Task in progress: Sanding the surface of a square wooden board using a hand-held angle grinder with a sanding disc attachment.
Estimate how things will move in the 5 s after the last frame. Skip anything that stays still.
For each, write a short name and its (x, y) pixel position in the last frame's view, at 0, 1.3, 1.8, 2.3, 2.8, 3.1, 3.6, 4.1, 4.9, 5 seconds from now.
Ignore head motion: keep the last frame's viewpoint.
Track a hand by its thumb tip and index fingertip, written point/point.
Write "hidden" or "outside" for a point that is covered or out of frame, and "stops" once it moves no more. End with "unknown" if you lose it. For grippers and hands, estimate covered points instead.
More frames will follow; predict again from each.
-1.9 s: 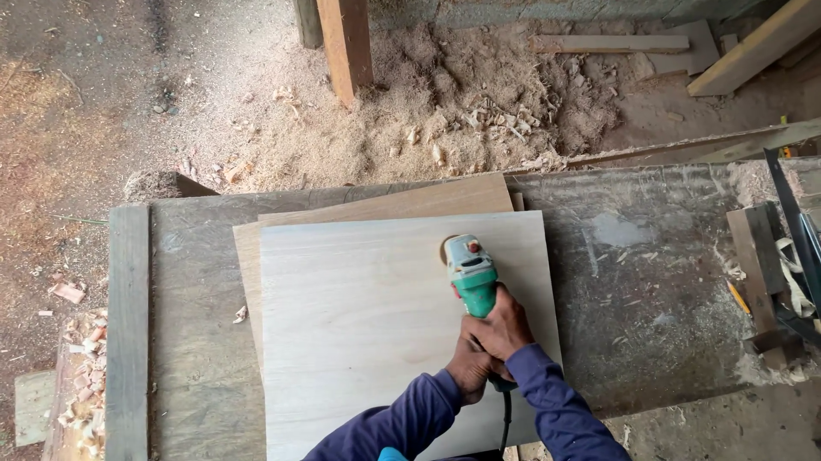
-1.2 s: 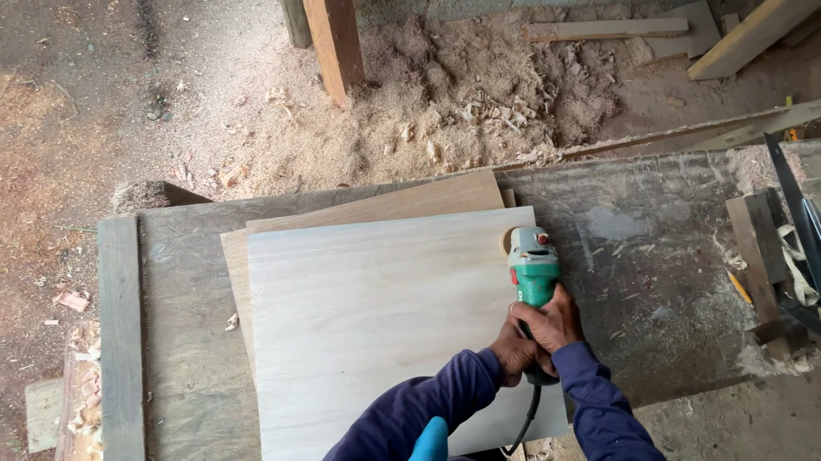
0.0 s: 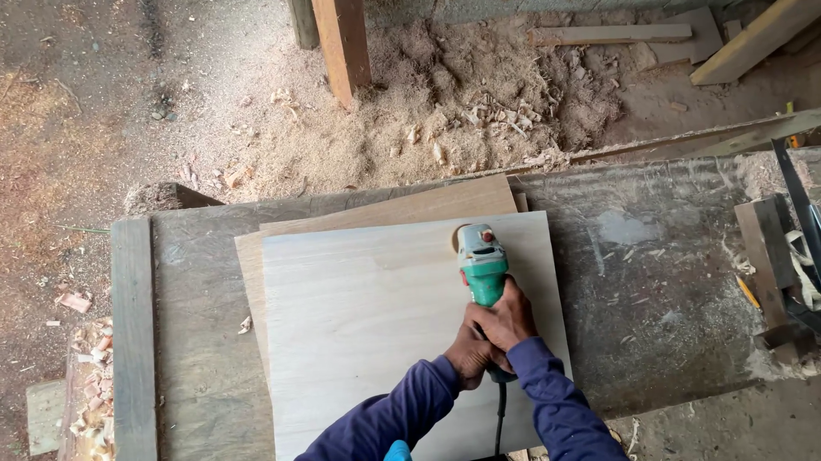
green angle grinder: (486, 282) (421, 280) (461, 266) (520, 258) (570, 261) (445, 286) (379, 306) (433, 288) (493, 270) (503, 268)
left hand: (508, 360)/(500, 314) (463, 355)/(444, 302) (494, 343)/(480, 295) (546, 335)/(534, 291) (581, 340)/(567, 287) (481, 362)/(483, 332) (433, 381)/(413, 333) (479, 364)/(460, 314) (529, 348)/(510, 302) (537, 346)/(518, 298)
right hand: (470, 305)/(489, 288) (413, 307)/(429, 283) (449, 291)/(467, 270) (505, 281)/(521, 266) (548, 279)/(565, 266) (440, 311)/(455, 286) (378, 336)/(395, 304) (425, 319)/(441, 291) (481, 296)/(496, 276) (489, 292)/(505, 275)

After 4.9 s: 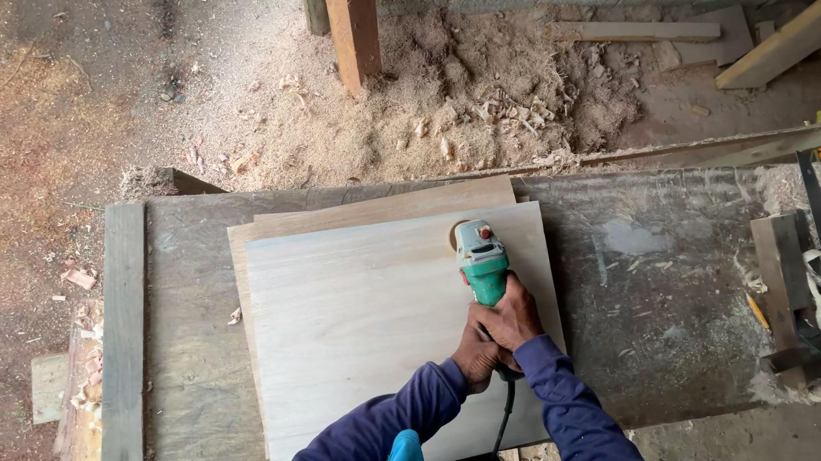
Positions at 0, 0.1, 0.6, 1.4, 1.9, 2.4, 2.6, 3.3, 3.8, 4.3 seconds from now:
green angle grinder: (488, 279) (497, 278) (548, 272) (562, 302) (362, 328) (284, 358) (290, 350) (362, 325) (417, 317) (341, 322)
left hand: (519, 362)/(503, 312) (527, 361)/(512, 309) (571, 352)/(558, 301) (431, 308)/(391, 252) (351, 427)/(285, 378) (341, 438)/(284, 363) (345, 426)/(313, 365) (400, 407)/(380, 350) (444, 400)/(425, 343) (388, 400)/(365, 352)
right hand: (473, 305)/(490, 286) (481, 302)/(499, 285) (529, 294)/(542, 277) (538, 319)/(553, 294) (353, 359)/(369, 324) (280, 389)/(302, 348) (280, 387)/(304, 342) (347, 357)/(369, 322) (398, 344)/(423, 317) (324, 355)/(349, 317)

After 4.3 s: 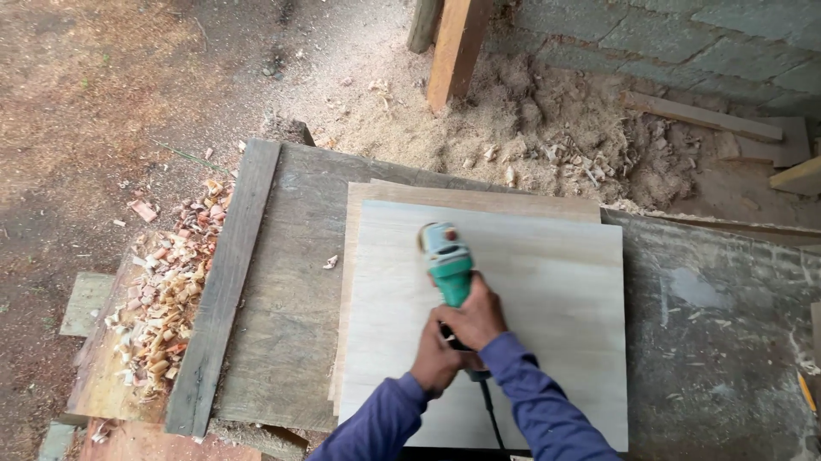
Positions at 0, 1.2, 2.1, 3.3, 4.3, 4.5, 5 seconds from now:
green angle grinder: (453, 282) (513, 278) (613, 293) (438, 296) (599, 305) (627, 305) (692, 317)
left hand: (484, 362)/(466, 315) (537, 355)/(517, 305) (623, 367)/(603, 318) (475, 374)/(456, 326) (619, 385)/(600, 334) (640, 383)/(624, 333) (564, 284)/(527, 233)
right hand: (437, 305)/(460, 279) (496, 299)/(517, 279) (592, 307)/(606, 298) (429, 322)/(451, 292) (582, 321)/(597, 312) (609, 318)/(617, 308) (668, 324)/(679, 309)

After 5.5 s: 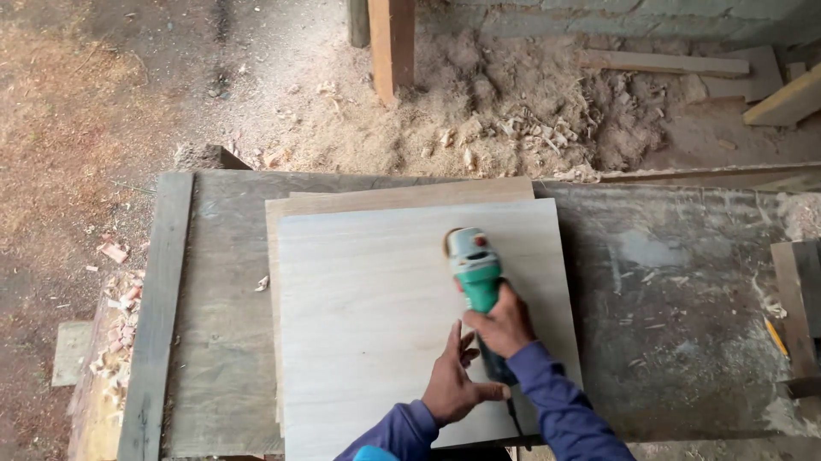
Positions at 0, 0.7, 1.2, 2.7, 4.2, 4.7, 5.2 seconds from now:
green angle grinder: (481, 289) (490, 288) (562, 283) outside hidden outside (676, 413)
pale square wooden board: (428, 324) (428, 324) (428, 324) (412, 292) (394, 249) (410, 296) (426, 313)
left hand: (507, 391)/(457, 319) (524, 370)/(510, 318) (584, 363)/(571, 313) (334, 423)/(331, 385) (471, 128)/(424, 130) (449, 214)/(435, 174) (448, 251)/(433, 202)
right hand: (466, 312)/(479, 290) (478, 312)/(497, 293) (545, 301)/(559, 289) outside/(676, 456) unknown

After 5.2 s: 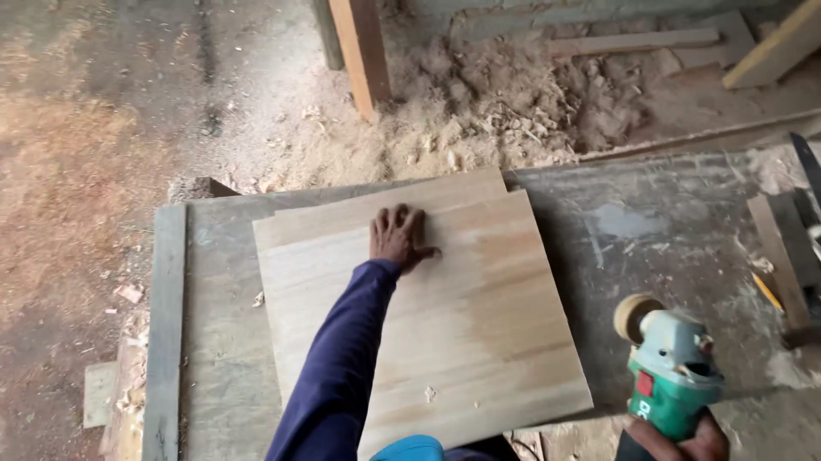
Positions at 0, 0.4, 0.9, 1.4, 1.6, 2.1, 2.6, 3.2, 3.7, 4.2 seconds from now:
green angle grinder: (670, 391) (531, 324) (308, 335) (292, 327) (295, 319) (306, 313) (344, 306) (415, 307) (537, 316) (347, 262)
pale square wooden board: (423, 320) (413, 353) (413, 353) (413, 353) (413, 353) (413, 353) (413, 353) (413, 353) (387, 357) (307, 347)
left hand: (438, 256)/(419, 210) (487, 380)/(451, 320) (368, 402)/(332, 349) (344, 397)/(320, 344) (343, 391)/(323, 340) (352, 384)/(337, 332) (384, 381)/(366, 328) (429, 405)/(424, 325) (324, 281)/(298, 246) (367, 373)/(347, 298)
right hand: (642, 426)/(661, 389) (509, 352)/(522, 328) (296, 369)/(312, 334) (272, 363)/(291, 327) (278, 354)/(299, 319) (290, 346)/(309, 313) (327, 336)/(346, 306) (391, 336)/(407, 306) (509, 341)/(532, 301) (331, 297)/(346, 270)

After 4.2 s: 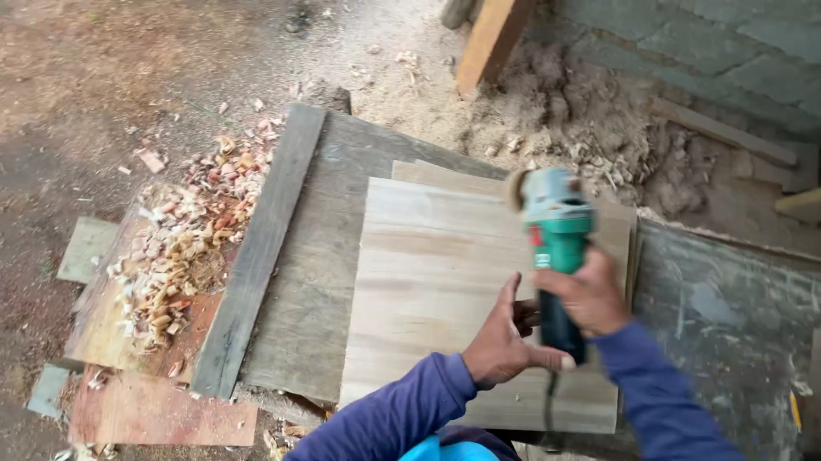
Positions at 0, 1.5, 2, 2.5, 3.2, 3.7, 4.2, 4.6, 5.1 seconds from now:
green angle grinder: (561, 250) (486, 263) (554, 289) (515, 273) (487, 263) (540, 268) (584, 276) (583, 278) (444, 251)
pale square wooden board: (485, 305) (485, 305) (485, 305) (526, 314) (527, 318) (533, 314) (535, 316) (527, 316) (520, 315)
left hand: (557, 359)/(515, 278) (515, 347)/(496, 293) (436, 298)/(373, 245) (478, 365)/(471, 318) (483, 372)/(474, 326) (487, 373)/(479, 323) (488, 372)/(480, 323) (484, 370)/(475, 321) (458, 400)/(444, 392)
right hand: (534, 276)/(546, 255) (469, 286)/(488, 265) (528, 302)/(542, 284) (496, 291)/(513, 267) (471, 283)/(488, 261) (519, 285)/(537, 265) (560, 289)/(574, 274) (561, 289)/(576, 273) (433, 273)/(448, 247)

